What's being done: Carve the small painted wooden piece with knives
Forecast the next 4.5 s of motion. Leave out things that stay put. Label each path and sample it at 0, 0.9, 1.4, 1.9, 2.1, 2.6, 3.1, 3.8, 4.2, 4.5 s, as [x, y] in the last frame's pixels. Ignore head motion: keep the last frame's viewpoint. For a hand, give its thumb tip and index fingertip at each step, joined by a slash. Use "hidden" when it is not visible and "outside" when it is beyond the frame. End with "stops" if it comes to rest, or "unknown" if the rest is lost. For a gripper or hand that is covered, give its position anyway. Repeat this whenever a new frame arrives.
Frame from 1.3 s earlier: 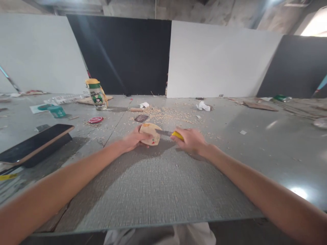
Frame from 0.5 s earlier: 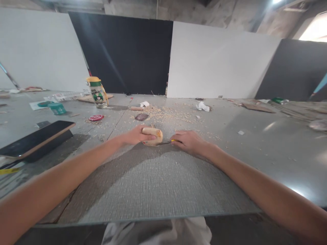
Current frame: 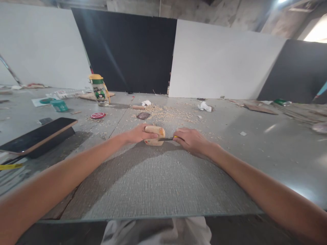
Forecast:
yellow utility knife: [176, 138] [174, 140] [174, 139] [172, 139] [170, 141] [172, 140] [175, 138] [173, 138] [174, 138] [171, 140]
right hand: [174, 139]/[176, 141] [172, 142]/[172, 141] [171, 140]/[175, 140] [168, 142]/[172, 141] [166, 143]/[170, 142] [168, 142]/[174, 142] [171, 140]/[176, 140] [169, 141]/[174, 141] [171, 140]/[175, 140] [167, 142]/[172, 141]

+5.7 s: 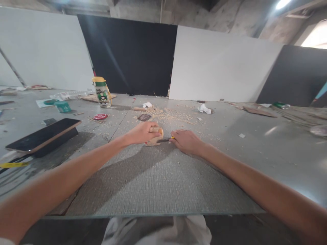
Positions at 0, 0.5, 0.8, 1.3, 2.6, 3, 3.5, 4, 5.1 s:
yellow utility knife: [174, 138] [173, 138] [173, 139] [172, 139] [171, 140] [172, 141] [180, 133] [179, 135] [181, 133]
left hand: [161, 134]/[158, 132] [161, 133]/[158, 131] [162, 134]/[159, 132] [163, 134]/[160, 133] [162, 135]/[160, 133] [160, 137]/[161, 131] [158, 139]/[156, 133] [155, 140]/[155, 135] [156, 141]/[161, 135]
right hand: [170, 140]/[173, 140] [170, 140]/[174, 141] [170, 140]/[173, 141] [169, 141]/[173, 141] [169, 141]/[172, 141] [168, 141]/[171, 141] [177, 134]/[176, 136] [173, 139]/[175, 136] [175, 137]/[177, 133]

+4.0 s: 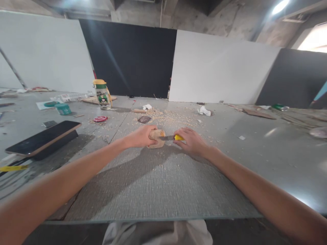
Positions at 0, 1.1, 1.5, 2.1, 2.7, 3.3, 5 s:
yellow utility knife: [179, 137] [181, 135] [182, 135] [196, 121] [179, 139] stops
right hand: [173, 142]/[175, 138] [176, 140]/[177, 135] [177, 139]/[178, 135] [190, 125]/[191, 123] [173, 144]/[173, 139] stops

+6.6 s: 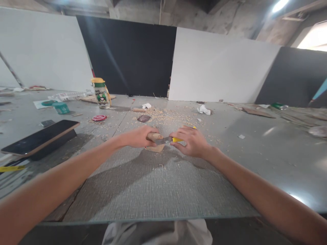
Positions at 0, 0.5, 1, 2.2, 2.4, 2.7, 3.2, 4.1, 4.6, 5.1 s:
yellow utility knife: [177, 139] [177, 139] [178, 137] [177, 139] [177, 139] [177, 137] [178, 136] [212, 115] [177, 137] [179, 136]
right hand: [171, 144]/[171, 138] [170, 144]/[170, 138] [172, 142]/[172, 136] [170, 144]/[170, 138] [170, 144]/[170, 137] [170, 143]/[170, 136] [172, 141]/[172, 136] [201, 116]/[201, 114] [165, 141]/[167, 140] [168, 137]/[168, 141]

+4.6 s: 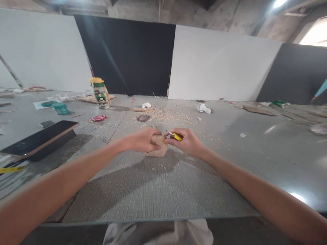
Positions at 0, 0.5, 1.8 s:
right hand: [165, 141]/[167, 140] [168, 137]/[168, 141] [175, 142]/[178, 142]

